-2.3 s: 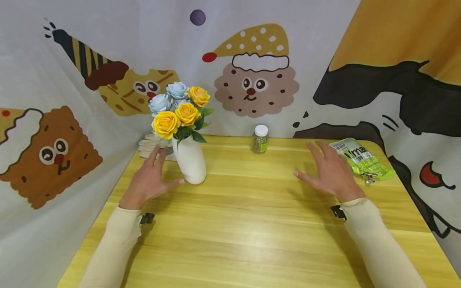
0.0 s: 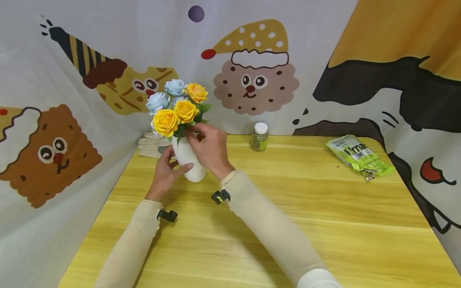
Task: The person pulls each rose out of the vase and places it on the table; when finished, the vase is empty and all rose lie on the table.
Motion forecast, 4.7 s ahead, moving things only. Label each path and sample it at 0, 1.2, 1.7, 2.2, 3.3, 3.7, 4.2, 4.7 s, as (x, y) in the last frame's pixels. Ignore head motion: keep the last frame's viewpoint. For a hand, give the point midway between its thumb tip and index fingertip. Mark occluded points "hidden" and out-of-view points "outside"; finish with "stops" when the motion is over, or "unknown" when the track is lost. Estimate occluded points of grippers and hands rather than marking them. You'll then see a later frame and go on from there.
yellow rose: (185, 110) (189, 83) (209, 62) (274, 44) (294, 109) (264, 127) (237, 146) (227, 155)
right hand: (187, 130) (191, 105) (202, 90) (245, 74) (278, 124) (258, 143) (236, 161) (228, 169)

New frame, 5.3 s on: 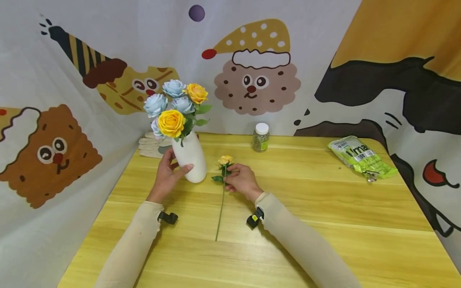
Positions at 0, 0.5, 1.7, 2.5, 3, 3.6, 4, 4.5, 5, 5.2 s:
yellow rose: (171, 123) (171, 123) (171, 123) (171, 123) (183, 114) (189, 116) (193, 114) (206, 102) (220, 84) (225, 76)
right hand: (226, 175) (229, 169) (205, 126) (166, 154) (180, 136) (187, 129) (190, 126) (198, 117) (208, 100) (212, 93)

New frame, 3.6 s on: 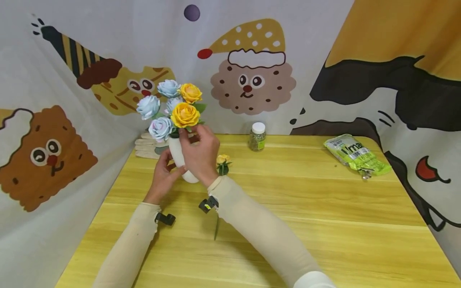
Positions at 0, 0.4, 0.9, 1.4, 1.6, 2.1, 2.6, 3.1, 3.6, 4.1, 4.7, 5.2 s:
yellow rose: (185, 116) (189, 114) (202, 101) (216, 84) (221, 76) (224, 70) (272, 74) (301, 94) (274, 120) (254, 138) (244, 155) (241, 158)
right hand: (183, 129) (187, 126) (194, 117) (205, 100) (208, 93) (211, 88) (251, 86) (280, 105) (265, 134) (251, 153) (245, 168) (242, 172)

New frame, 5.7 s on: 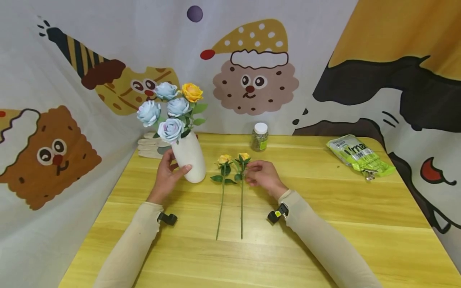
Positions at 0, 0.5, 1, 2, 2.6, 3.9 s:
yellow rose: (192, 93) (192, 93) (192, 93) (192, 93) (188, 99) (219, 67)
right hand: (247, 170) (248, 157) (231, 138) (194, 118) (189, 118) (208, 86)

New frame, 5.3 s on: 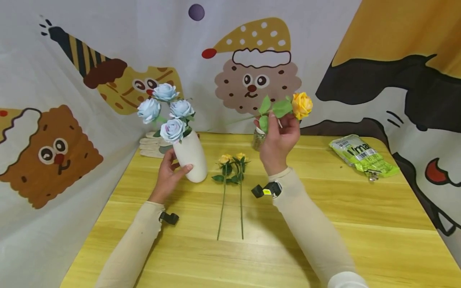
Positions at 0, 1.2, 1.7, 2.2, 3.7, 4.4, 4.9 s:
yellow rose: (301, 106) (262, 143) (258, 157) (256, 158) hidden hidden (258, 158)
right hand: (276, 111) (263, 159) (259, 172) (258, 174) (230, 137) (192, 125) (188, 124)

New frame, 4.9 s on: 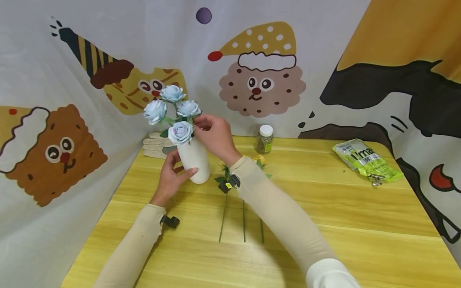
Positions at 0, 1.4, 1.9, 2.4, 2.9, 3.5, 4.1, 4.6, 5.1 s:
light blue rose: (189, 109) (194, 96) (207, 85) (230, 76) (266, 76) (310, 93) (304, 108) (294, 121) (289, 134)
right hand: (193, 125) (196, 110) (204, 101) (222, 94) (247, 92) (286, 103) (287, 123) (286, 138) (291, 152)

